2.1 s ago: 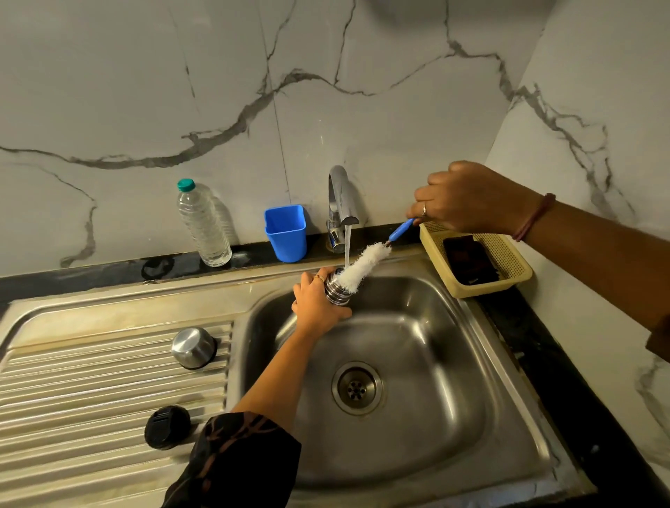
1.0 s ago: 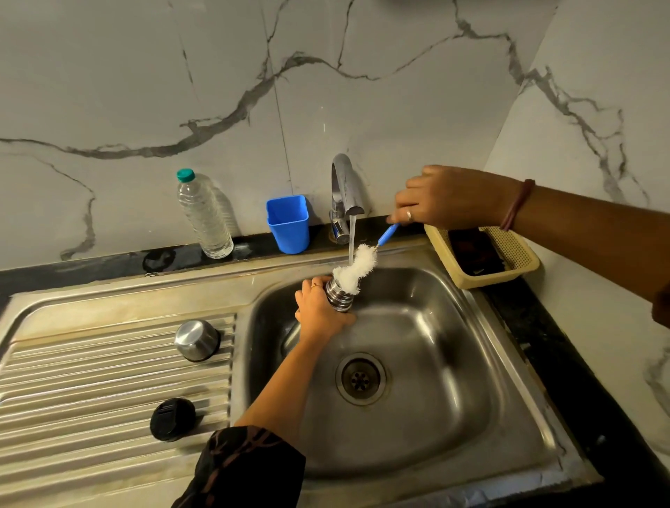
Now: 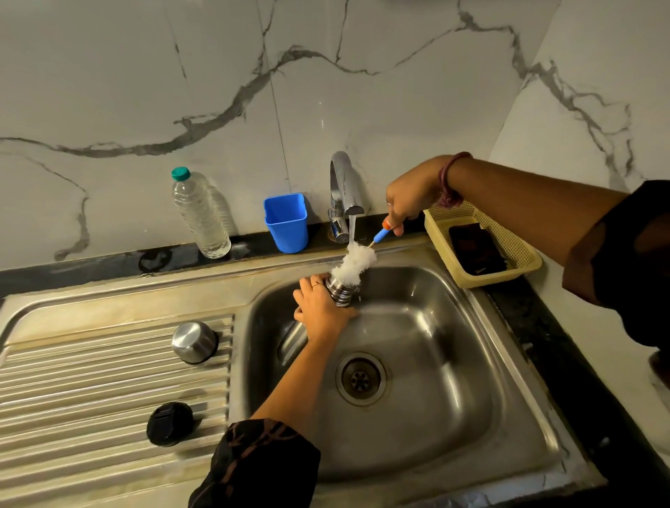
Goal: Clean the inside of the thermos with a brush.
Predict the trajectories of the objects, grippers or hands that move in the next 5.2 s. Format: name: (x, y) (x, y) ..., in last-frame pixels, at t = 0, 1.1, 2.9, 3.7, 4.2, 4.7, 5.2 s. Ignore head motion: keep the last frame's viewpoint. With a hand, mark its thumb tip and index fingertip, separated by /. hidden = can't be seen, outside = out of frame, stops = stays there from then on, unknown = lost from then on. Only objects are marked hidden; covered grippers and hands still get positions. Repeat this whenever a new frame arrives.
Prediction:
stainless steel thermos: (313, 317) (311, 315) (321, 307) (333, 310) (358, 337) (350, 367) (331, 353)
blue and white bottle brush: (363, 255) (364, 257) (367, 257) (385, 266) (401, 304) (405, 339) (405, 384)
left hand: (356, 307)/(321, 276) (354, 309)/(326, 276) (362, 302)/(337, 267) (384, 317)/(358, 273) (374, 361)/(324, 312) (333, 337)/(344, 345) (328, 332)/(325, 340)
right hand: (387, 229)/(399, 230) (385, 230)/(400, 236) (354, 231)/(330, 223) (357, 314)/(362, 266) (368, 349)/(377, 306) (390, 399)/(377, 346) (435, 392)/(420, 366)

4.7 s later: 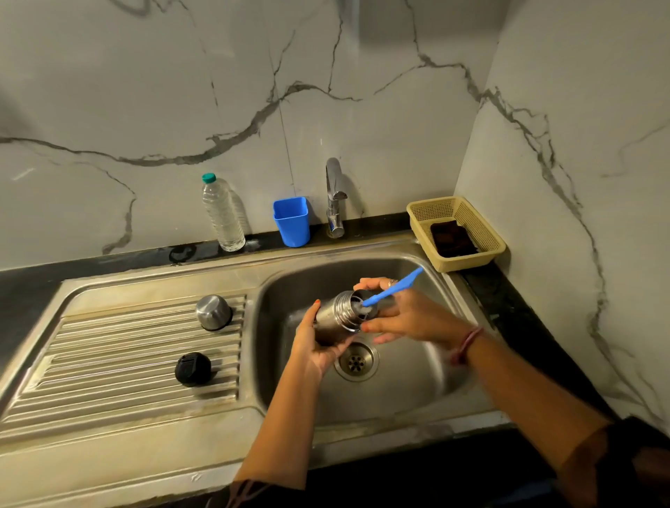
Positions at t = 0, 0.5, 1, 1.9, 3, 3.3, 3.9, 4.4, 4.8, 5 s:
stainless steel thermos: (337, 318) (324, 314) (312, 304) (323, 300) (325, 290) (325, 286) (329, 287) (324, 284) stops
blue and white bottle brush: (381, 295) (374, 316) (364, 314) (369, 312) (371, 306) (366, 305) (375, 301) (364, 300) (369, 295) (370, 300)
left hand: (325, 300)/(336, 312) (321, 294)/(320, 305) (310, 285)/(312, 292) (311, 282)/(315, 294) (320, 274)/(326, 282) (323, 264)/(327, 277) (324, 274)/(329, 283) (323, 262)/(330, 278) stops
right hand: (364, 329)/(355, 292) (395, 318)/(386, 304) (390, 310)/(396, 321) (383, 312)/(388, 327) (399, 310)/(407, 322) (377, 306)/(386, 305) (400, 299)/(406, 306) (384, 302)/(395, 310) (395, 321)/(398, 317) (382, 328)/(385, 316)

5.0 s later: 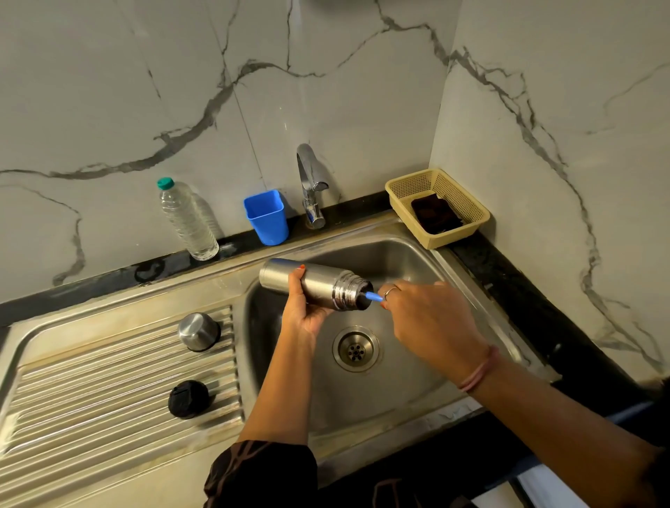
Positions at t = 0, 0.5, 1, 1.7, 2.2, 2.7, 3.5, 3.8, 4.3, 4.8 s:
stainless steel thermos: (315, 284) (310, 281) (308, 281) (306, 276) (309, 281) (307, 282) (306, 291) (307, 295) (301, 288) (304, 284)
blue and white bottle brush: (372, 296) (366, 294) (365, 294) (356, 290) (361, 299) (362, 298) (373, 313) (383, 316) (405, 311) (415, 309)
left hand: (312, 266)/(316, 278) (306, 262)/(310, 272) (303, 257)/(312, 270) (300, 260)/(313, 270) (308, 261)/(316, 276) (303, 267)/(307, 281) (307, 268)/(307, 287) (310, 273)/(309, 292) (305, 265)/(302, 284) (302, 261)/(310, 267)
right hand: (389, 324)/(390, 311) (388, 290)/(391, 290) (389, 292)/(388, 291) (376, 292)/(379, 293) (386, 303)/(388, 305) (378, 298)/(391, 312) (404, 319)/(410, 322) (420, 323)/(423, 326) (454, 318)/(461, 326) (468, 316)/(476, 321)

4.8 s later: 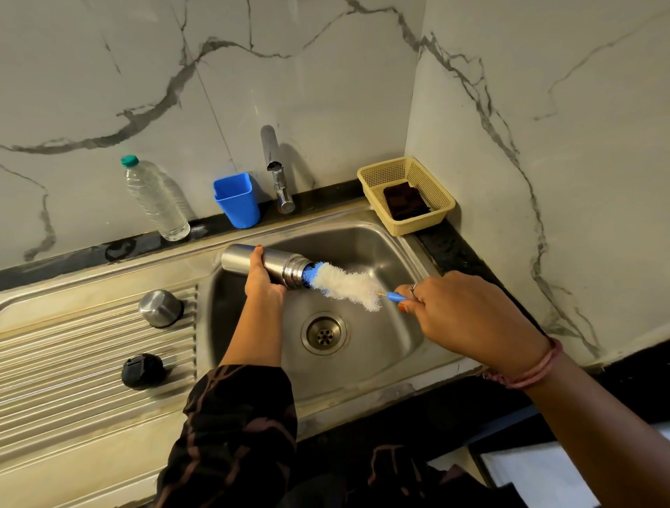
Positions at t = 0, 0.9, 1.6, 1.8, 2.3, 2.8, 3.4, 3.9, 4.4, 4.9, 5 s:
stainless steel thermos: (267, 265) (272, 263) (270, 273) (271, 276) (261, 286) (249, 279) (255, 273) (260, 271) (286, 232) (304, 222) (303, 221)
blue and white bottle brush: (354, 287) (366, 279) (410, 229) (392, 240) (383, 237) (377, 244) (366, 249) (360, 248) (358, 229) (365, 227) (365, 227)
left hand: (264, 242)/(275, 249) (269, 242)/(280, 247) (270, 252)/(268, 272) (273, 257)/(272, 275) (267, 274)/(263, 290) (263, 273)/(237, 279) (282, 288)/(239, 263) (282, 268)/(247, 246) (308, 235)/(279, 209) (323, 223)/(292, 191) (323, 222)/(292, 191)
right hand: (400, 293)/(413, 300) (412, 284)/(424, 290) (469, 246)/(467, 240) (448, 263)/(441, 251) (426, 285)/(423, 271) (415, 299)/(413, 287) (411, 295)/(410, 281) (393, 284)/(395, 289) (382, 267)/(384, 274) (389, 261)/(392, 264) (389, 261)/(393, 265)

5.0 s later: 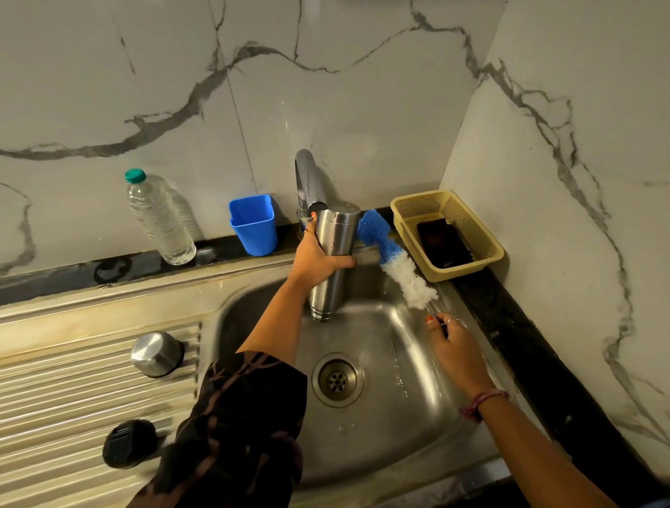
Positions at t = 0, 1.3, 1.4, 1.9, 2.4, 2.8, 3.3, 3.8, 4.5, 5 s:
stainless steel thermos: (331, 259) (325, 259) (324, 261) (316, 287) (312, 299) (311, 301) (311, 301) (312, 302) (324, 307) (321, 293)
blue and white bottle brush: (402, 271) (397, 278) (397, 278) (399, 270) (388, 267) (385, 266) (383, 268) (390, 261) (350, 282) (350, 290)
left hand: (355, 264)/(320, 221) (348, 264)/(316, 223) (347, 267)/(317, 224) (341, 297)/(303, 257) (336, 305)/(299, 264) (335, 307)/(299, 267) (336, 307)/(300, 269) (336, 307)/(302, 265) (323, 279)/(311, 274) (299, 267)/(300, 267)
right hand: (430, 317)/(430, 318) (424, 323)/(422, 333) (424, 322)/(423, 331) (438, 320)/(433, 320) (457, 303)/(448, 285) (456, 298)/(445, 282) (453, 306)/(441, 288) (460, 298)/(446, 283) (397, 331)/(387, 338) (392, 336)/(390, 356)

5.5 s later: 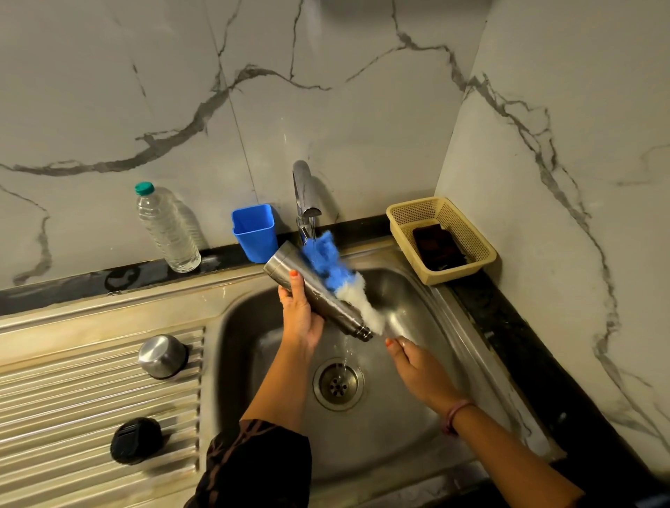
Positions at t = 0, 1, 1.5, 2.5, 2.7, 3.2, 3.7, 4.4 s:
stainless steel thermos: (316, 290) (304, 286) (294, 281) (335, 305) (320, 288) (327, 302) (291, 276) (322, 299)
blue and white bottle brush: (353, 293) (380, 304) (367, 299) (345, 283) (366, 296) (334, 276) (364, 302) (356, 295)
left hand: (304, 275)/(300, 272) (277, 269)/(290, 274) (269, 267)/(285, 270) (313, 273)/(329, 273) (297, 265)/(311, 267) (300, 275)/(312, 276) (266, 262)/(283, 266) (302, 269)/(315, 271)
right hand: (385, 340)/(387, 361) (428, 341)/(437, 360) (414, 342)/(419, 363) (390, 321)/(399, 342) (406, 339)/(414, 362) (379, 316)/(384, 333) (406, 349)/(417, 374) (392, 335)/(407, 361)

